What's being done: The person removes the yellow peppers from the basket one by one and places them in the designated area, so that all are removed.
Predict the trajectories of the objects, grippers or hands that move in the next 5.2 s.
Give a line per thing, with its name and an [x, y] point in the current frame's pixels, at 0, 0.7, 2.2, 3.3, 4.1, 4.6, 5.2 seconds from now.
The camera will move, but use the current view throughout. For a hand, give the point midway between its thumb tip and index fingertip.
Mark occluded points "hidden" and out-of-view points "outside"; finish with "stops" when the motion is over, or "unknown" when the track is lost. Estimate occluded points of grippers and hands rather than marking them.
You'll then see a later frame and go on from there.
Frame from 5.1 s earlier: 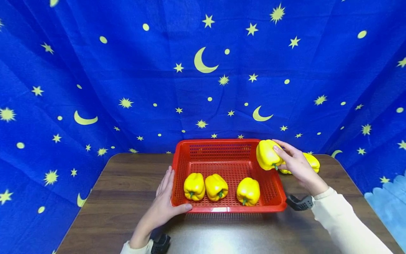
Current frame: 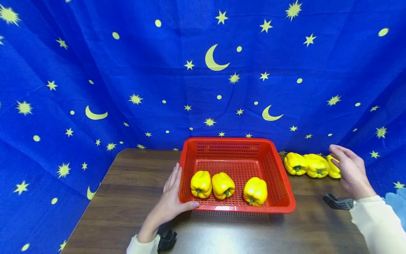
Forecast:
yellow bell pepper: [201, 184] [201, 184] [201, 184] [201, 185] [199, 175] [203, 168] [213, 166]
right hand: [328, 146] [272, 144] [202, 167] [201, 185] [197, 170] [203, 163] [213, 161]

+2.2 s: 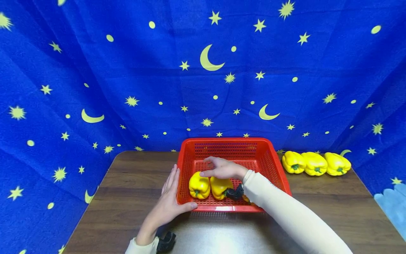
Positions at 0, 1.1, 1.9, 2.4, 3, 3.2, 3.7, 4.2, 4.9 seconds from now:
yellow bell pepper: [199, 186] [199, 185] [197, 175] [201, 168] [211, 167] [213, 168] [223, 168] [234, 171] [255, 172]
right hand: [200, 168] [199, 185] [195, 171] [200, 164] [210, 162] [213, 162] [224, 164] [236, 167] [257, 167]

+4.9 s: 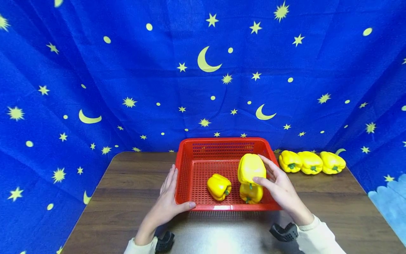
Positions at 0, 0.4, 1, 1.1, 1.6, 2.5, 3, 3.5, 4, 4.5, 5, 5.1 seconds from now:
yellow bell pepper: [252, 171] [263, 169] [284, 171] [287, 172] [298, 175] [301, 181] [300, 186] stops
right hand: [254, 166] [268, 164] [290, 167] [293, 168] [306, 171] [306, 177] [306, 182] [305, 182] [304, 182] [304, 181] stops

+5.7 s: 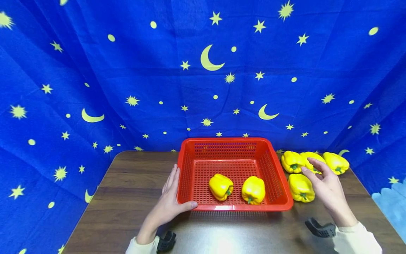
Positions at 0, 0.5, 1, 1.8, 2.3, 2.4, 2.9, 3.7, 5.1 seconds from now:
yellow bell pepper: [221, 187] [221, 187] [221, 187] [221, 187] [221, 187] [221, 187] [221, 187] [221, 187] [240, 174]
right hand: [304, 163] [272, 150] [238, 148] [215, 164] [214, 175] [214, 176] [213, 178] [214, 179] [236, 164]

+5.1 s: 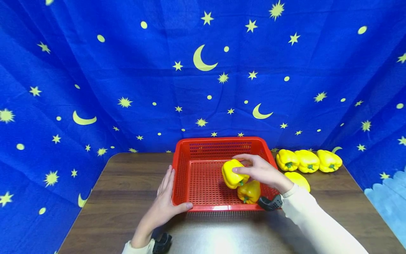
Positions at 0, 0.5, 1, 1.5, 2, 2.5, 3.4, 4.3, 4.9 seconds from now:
yellow bell pepper: [235, 174] [252, 171] [269, 171] [285, 172] [296, 174] [309, 175] [324, 176] [324, 182] [323, 185]
right hand: [231, 164] [250, 162] [269, 160] [286, 160] [298, 163] [313, 165] [327, 168] [328, 176] [325, 178]

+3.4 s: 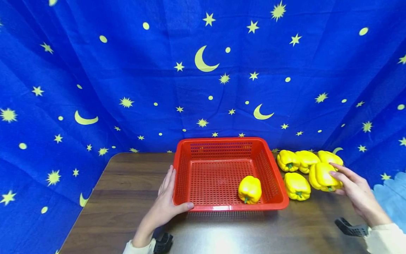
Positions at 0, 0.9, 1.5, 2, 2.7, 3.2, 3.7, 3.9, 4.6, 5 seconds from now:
yellow bell pepper: [325, 177] [325, 182] [324, 186] stops
right hand: [328, 168] [329, 177] [325, 178] [326, 180] [324, 179] [324, 178] [327, 176] [326, 170] [284, 160] [267, 160]

